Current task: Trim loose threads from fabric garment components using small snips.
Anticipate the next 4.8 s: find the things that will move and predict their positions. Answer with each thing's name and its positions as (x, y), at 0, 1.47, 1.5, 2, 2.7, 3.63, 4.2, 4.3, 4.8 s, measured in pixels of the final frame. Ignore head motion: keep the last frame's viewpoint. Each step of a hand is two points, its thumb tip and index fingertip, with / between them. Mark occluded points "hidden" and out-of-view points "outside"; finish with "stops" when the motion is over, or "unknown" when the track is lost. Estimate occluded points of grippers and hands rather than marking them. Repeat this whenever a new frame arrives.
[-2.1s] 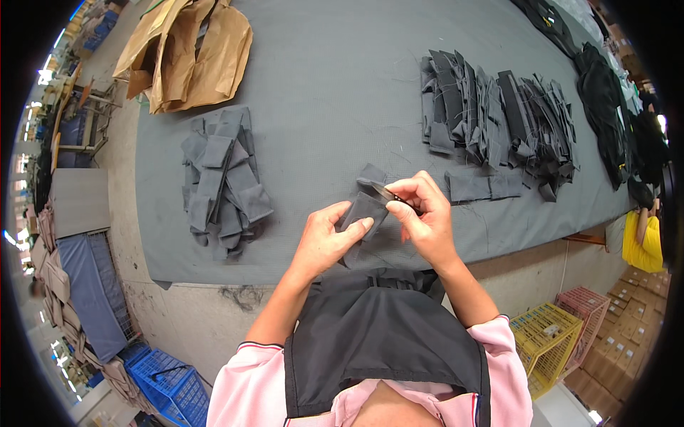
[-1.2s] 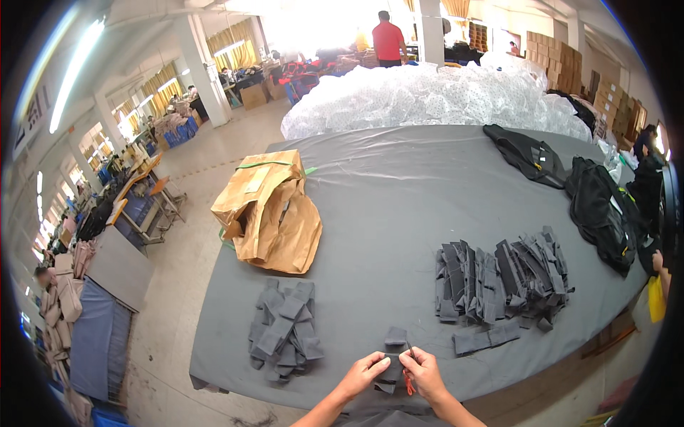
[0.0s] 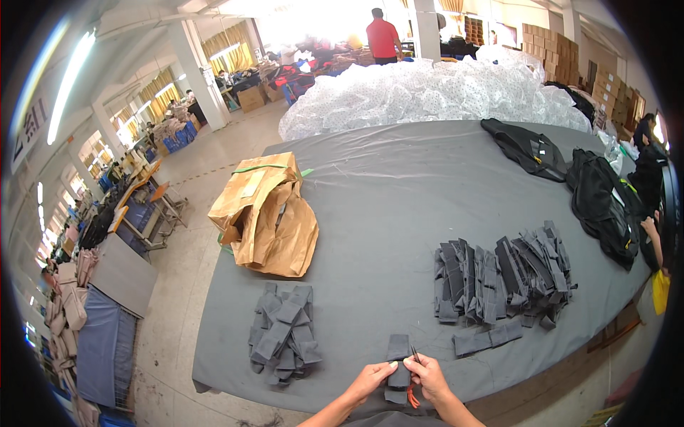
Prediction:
black thread snips with orange cord: (416, 355) (412, 347) (412, 347) (418, 363) (408, 368) (394, 372) (403, 376) stops
dark gray sewn fabric strip: (398, 369) (398, 367) (399, 367) (375, 351) (378, 363) (382, 367) stops
left hand: (395, 363)/(399, 373) (399, 362)/(400, 361) (398, 363)/(398, 363) (371, 337)/(363, 351) (373, 346)/(357, 361) (380, 350)/(373, 362) (381, 353)/(379, 362) (382, 352)/(382, 361) (382, 353)/(384, 358)
right hand: (406, 361)/(406, 365) (402, 349)/(408, 353) (401, 349)/(406, 354) (402, 361)/(404, 360) (402, 372)/(405, 359) (401, 376)/(396, 366) (403, 379)/(406, 369) stops

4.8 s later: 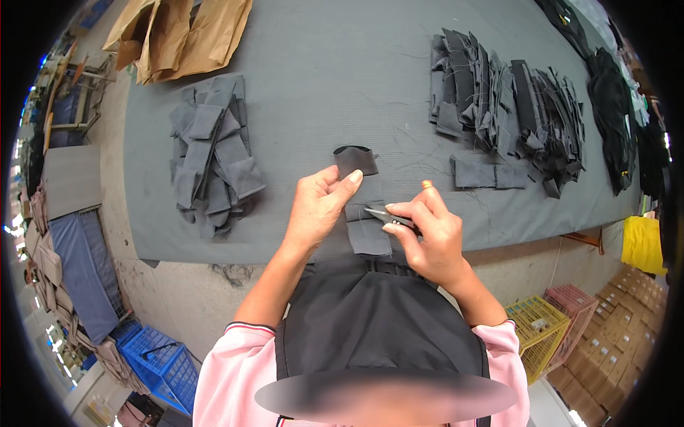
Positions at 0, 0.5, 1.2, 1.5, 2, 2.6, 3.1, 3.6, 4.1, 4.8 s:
black thread snips with orange cord: (392, 218) (384, 218) (416, 225) (419, 218) (409, 231) (417, 231) (415, 216) (396, 183) (431, 183) (513, 124)
dark gray sewn fabric strip: (362, 200) (362, 201) (345, 172) (347, 166) (339, 159) (342, 163) (286, 178) (210, 161) (206, 143) (208, 153)
left hand: (357, 173)/(358, 181) (357, 174)/(353, 189) (318, 156)/(340, 160) (327, 154)/(335, 151) (323, 152)/(327, 148) (325, 151)/(328, 149) (239, 185)/(267, 186) (228, 164)/(210, 163) (221, 176)/(209, 135) (380, 171)/(382, 136)
right hand: (391, 224)/(398, 210) (382, 225)/(388, 211) (392, 230)/(406, 200) (389, 224)/(401, 205) (398, 235)/(410, 219) (402, 230)/(415, 218) (404, 214)/(405, 202) (378, 181)/(373, 182) (422, 177)/(421, 174) (494, 120)/(507, 120)

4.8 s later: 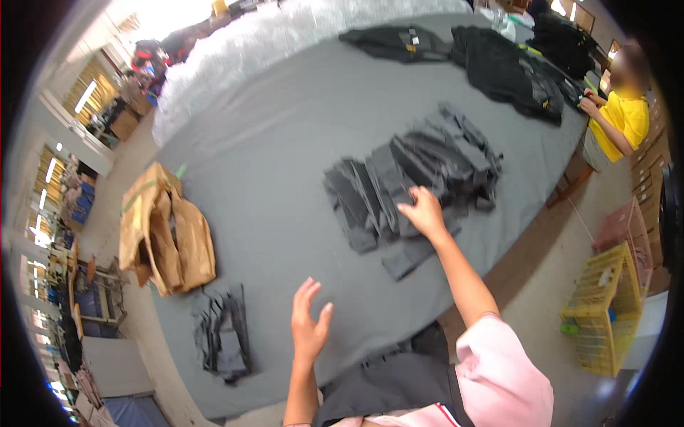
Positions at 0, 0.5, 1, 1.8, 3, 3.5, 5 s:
black thread snips with orange cord: (415, 196) (362, 295) (346, 282) (350, 280) (349, 314) (346, 318) (345, 339)
dark gray sewn fabric strip: (393, 190) (332, 285) (326, 297) (339, 308) (337, 333) (338, 336) (334, 353)
left hand: (331, 306)/(318, 285) (343, 283)/(317, 267) (349, 308)/(317, 277) (316, 289)/(328, 300) (317, 302)/(336, 319) (318, 303)/(337, 321) (323, 311)/(343, 332)
right hand: (399, 209)/(410, 197) (348, 307)/(347, 288) (333, 301)/(332, 286) (345, 301)/(340, 292) (352, 320)/(346, 313) (355, 320)/(343, 311) (358, 330)/(352, 327)

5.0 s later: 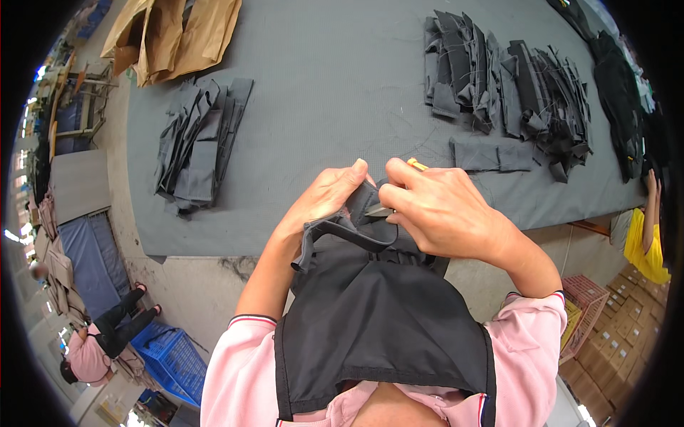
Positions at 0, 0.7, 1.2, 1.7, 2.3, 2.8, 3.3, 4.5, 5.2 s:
black thread snips with orange cord: (382, 212) (376, 227) (373, 215) (398, 203) (404, 199) (399, 141) (398, 185) (395, 182) (392, 143)
dark gray sewn fabric strip: (348, 222) (346, 234) (345, 217) (355, 191) (364, 180) (362, 145) (343, 148) (336, 144) (358, 163)
left hand: (367, 157)/(370, 197) (370, 169)/(374, 210) (361, 158)/(368, 190) (352, 146)/(360, 167) (356, 155)/(357, 167) (358, 173)/(340, 138) (357, 181)/(335, 138) (348, 173)/(323, 134) (350, 159)/(368, 161)
right hand: (405, 208)/(402, 202) (391, 226)/(388, 216) (388, 222)/(386, 206) (384, 218)/(385, 190) (385, 201)/(391, 199) (391, 149)/(383, 134) (391, 192)/(391, 164) (387, 186)/(385, 169) (374, 149)/(372, 129)

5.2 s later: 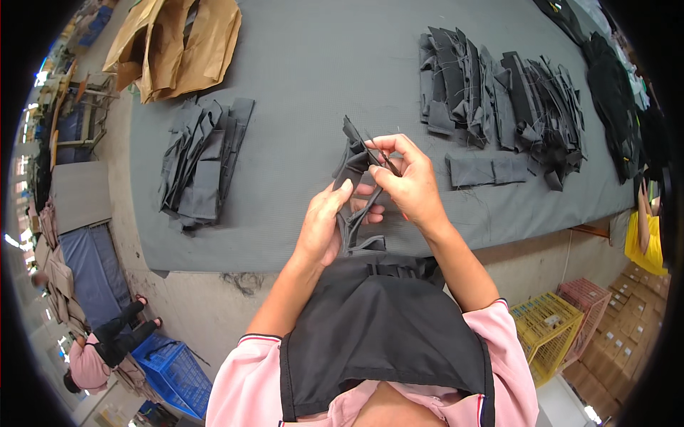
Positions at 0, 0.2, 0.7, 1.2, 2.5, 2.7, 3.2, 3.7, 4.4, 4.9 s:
black thread snips with orange cord: (389, 163) (391, 164) (379, 218) (378, 197) (360, 226) (354, 206) (365, 212) (376, 208) (374, 204) (346, 226)
dark gray sewn fabric strip: (357, 184) (357, 177) (343, 165) (335, 159) (322, 166) (326, 166) (329, 171) (323, 171) (335, 175) (337, 185)
left hand: (349, 180)/(367, 181) (353, 180)/(363, 173) (336, 173)/(344, 167) (319, 166)/(347, 162) (295, 162)/(339, 151) (298, 163)/(342, 153) (298, 168)/(340, 158) (293, 169)/(332, 156) (316, 171)/(347, 157) (338, 187)/(374, 168)
right hand: (372, 170)/(370, 150) (371, 165)/(374, 151) (358, 216)/(355, 199) (360, 201)/(359, 199) (356, 232)/(357, 217) (351, 211)/(353, 191) (365, 218)/(368, 201) (373, 214)/(377, 195) (369, 213)/(371, 195) (350, 232)/(349, 216)

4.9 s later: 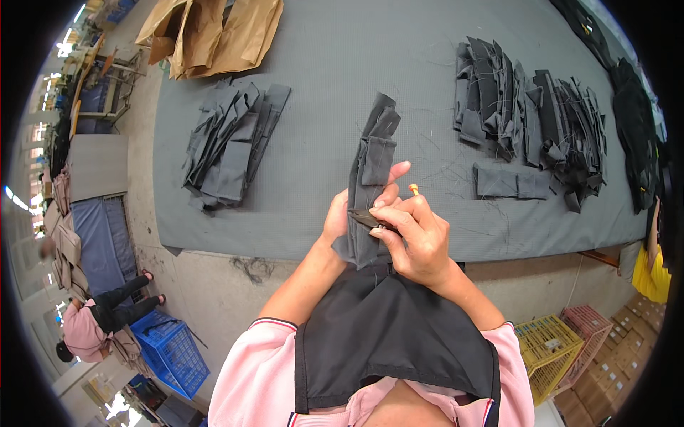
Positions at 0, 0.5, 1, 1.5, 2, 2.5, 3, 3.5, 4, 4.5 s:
black thread snips with orange cord: (374, 221) (374, 225) (369, 222) (408, 209) (421, 182) (424, 191) (428, 197) (434, 201) (407, 192) (449, 166)
dark gray sewn fabric strip: (369, 179) (372, 182) (373, 181) (372, 181) (379, 184) (378, 192) (379, 196) (382, 198) (383, 202) (402, 205)
left hand: (370, 182)/(406, 167) (372, 181)/(410, 171) (371, 180)/(407, 173) (356, 170)/(380, 165) (373, 174)/(390, 170) (371, 180)/(387, 182) (373, 182)/(387, 185) (379, 188)/(390, 188) (386, 195)/(394, 191) (403, 208)/(392, 165)
right hand: (377, 227)/(379, 211) (377, 232)/(379, 214) (373, 231)/(376, 213) (380, 215)/(396, 182) (418, 191)/(424, 171) (417, 196)/(423, 180) (422, 202)/(428, 184) (424, 204)/(429, 190) (407, 198)/(410, 182) (428, 173)/(436, 161)

